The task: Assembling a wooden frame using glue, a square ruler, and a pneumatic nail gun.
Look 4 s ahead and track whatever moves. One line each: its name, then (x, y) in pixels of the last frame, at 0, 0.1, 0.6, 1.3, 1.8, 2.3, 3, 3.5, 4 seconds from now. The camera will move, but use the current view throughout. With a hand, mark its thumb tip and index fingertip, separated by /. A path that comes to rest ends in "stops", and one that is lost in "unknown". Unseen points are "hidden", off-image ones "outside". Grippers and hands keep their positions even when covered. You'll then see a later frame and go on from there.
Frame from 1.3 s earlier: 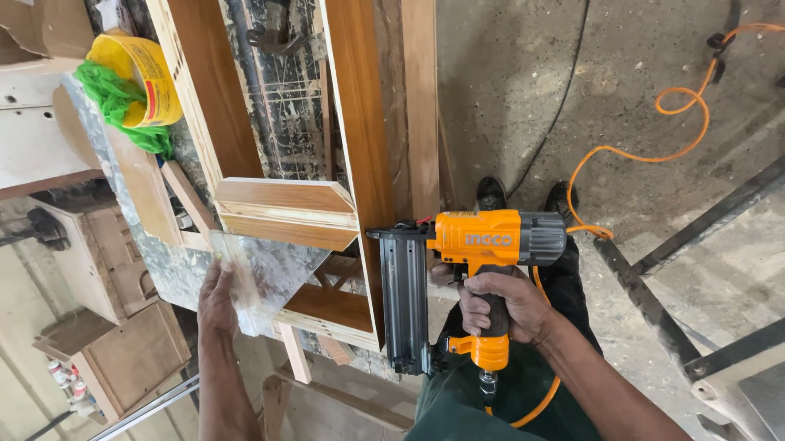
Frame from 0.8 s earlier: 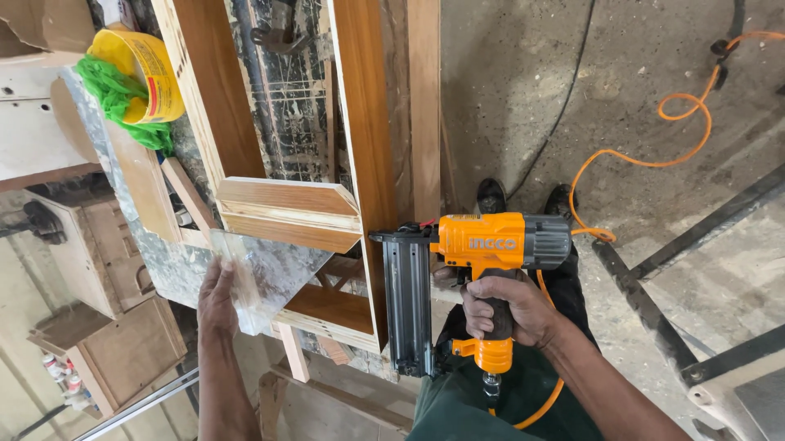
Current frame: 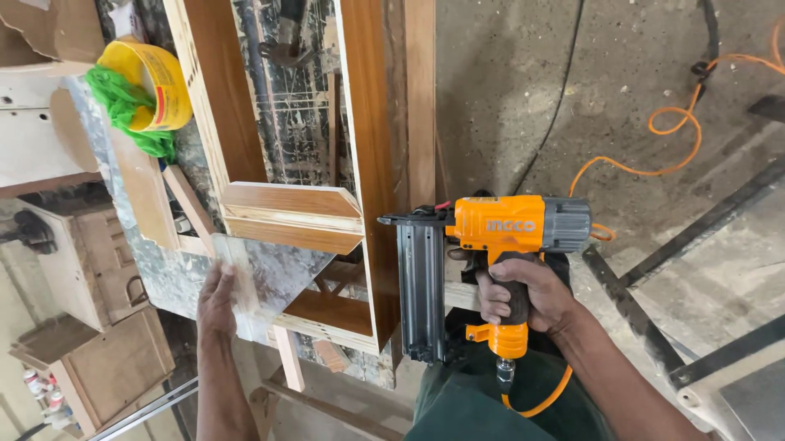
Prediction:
orange pneumatic nail gun: (491, 251) (487, 248) (495, 248) (504, 254) (506, 261) (504, 261) (509, 263) (536, 290) (715, 312)
clear plastic triangular square ruler: (264, 276) (264, 275) (273, 265) (276, 254) (281, 260) (292, 265) (301, 286) (278, 423) outside
left hand: (229, 271)/(224, 257) (231, 269)/(226, 256) (239, 255)/(236, 238) (244, 244)/(241, 227) (251, 251)/(247, 232) (261, 258)/(256, 240) (268, 288)/(262, 273) outside/(221, 429) outside
right hand: (496, 269)/(507, 293) (494, 265)/(504, 289) (497, 264)/(475, 266) (505, 273)/(482, 274) (506, 279)/(474, 273) (503, 279)/(470, 273) (514, 281)/(516, 298) (547, 311)/(548, 311) (717, 331)/(708, 304)

